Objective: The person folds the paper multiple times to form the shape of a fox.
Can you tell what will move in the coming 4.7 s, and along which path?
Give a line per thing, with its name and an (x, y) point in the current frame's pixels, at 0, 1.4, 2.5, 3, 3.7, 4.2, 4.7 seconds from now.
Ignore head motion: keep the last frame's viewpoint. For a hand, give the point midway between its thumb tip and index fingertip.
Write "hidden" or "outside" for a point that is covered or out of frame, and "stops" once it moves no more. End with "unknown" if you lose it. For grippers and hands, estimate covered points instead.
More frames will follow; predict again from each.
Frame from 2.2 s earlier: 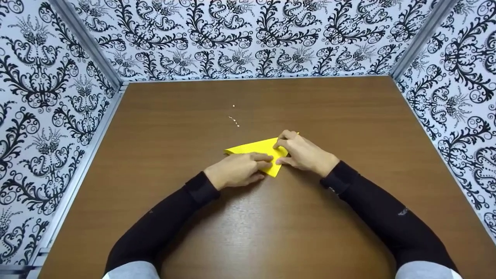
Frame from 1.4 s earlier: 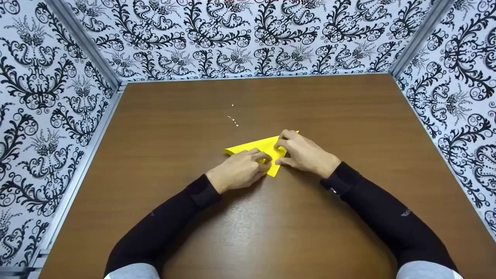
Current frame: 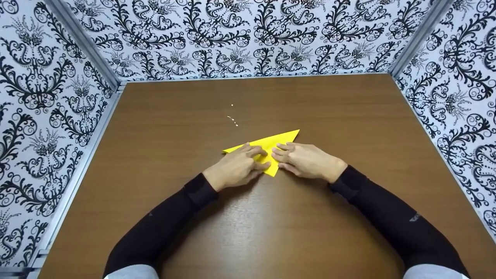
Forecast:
left hand: (267, 172) (266, 172) (268, 171) (267, 172) (267, 157) (269, 154) (266, 153)
right hand: (278, 163) (283, 147) (290, 141) (279, 163) stops

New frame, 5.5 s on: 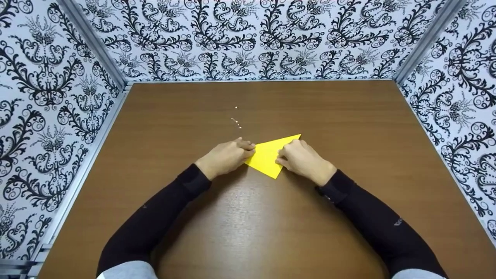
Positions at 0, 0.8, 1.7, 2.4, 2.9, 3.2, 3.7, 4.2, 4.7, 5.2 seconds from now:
left hand: (254, 157) (228, 158) (236, 153) (263, 164) stops
right hand: (282, 164) (284, 163) (284, 163) (280, 162) (281, 154) (288, 145) (296, 141) (297, 142) (299, 143) (292, 137)

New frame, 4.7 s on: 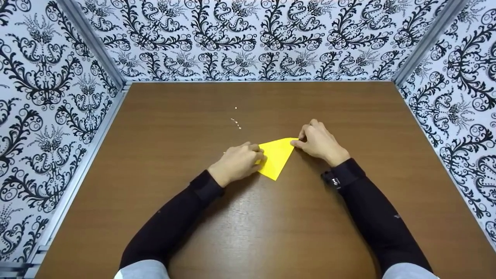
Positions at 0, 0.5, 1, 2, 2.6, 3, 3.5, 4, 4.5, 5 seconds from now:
yellow origami paper: (270, 156) (271, 154) (272, 154) (269, 153) (263, 143) (260, 138) (256, 136) (262, 144) (264, 148) (258, 139)
left hand: (263, 167) (263, 167) (263, 168) (263, 147) (257, 137) (254, 133) (255, 131) (263, 137) (268, 140) (258, 133)
right hand: (299, 145) (292, 138) (291, 132) (291, 136) (288, 131) (287, 128) (287, 123) (275, 136) (273, 142) (283, 135)

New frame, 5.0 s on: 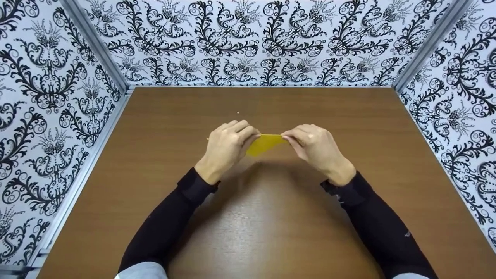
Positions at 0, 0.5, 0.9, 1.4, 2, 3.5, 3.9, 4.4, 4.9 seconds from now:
yellow origami paper: (260, 143) (254, 137) (250, 133) (260, 144) (268, 150) (278, 134) (286, 127) (278, 132) (275, 143)
left hand: (261, 137) (252, 130) (249, 128) (262, 138) (270, 143) (245, 126) (233, 116) (250, 123) (271, 138)
right hand: (285, 139) (296, 131) (305, 124) (283, 134) (278, 143) (297, 129) (308, 123) (300, 127) (286, 138)

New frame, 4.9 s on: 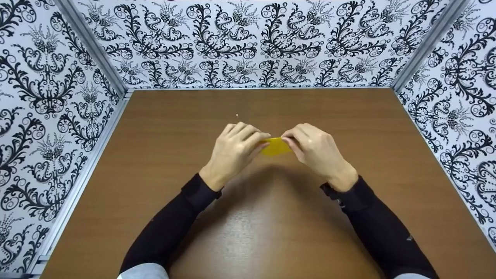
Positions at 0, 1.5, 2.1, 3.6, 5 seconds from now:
yellow origami paper: (274, 146) (270, 150) (277, 156) stops
left hand: (270, 141) (265, 143) (257, 142) (264, 168) (264, 164)
right hand: (285, 141) (296, 138) (303, 138) (308, 145) (282, 184)

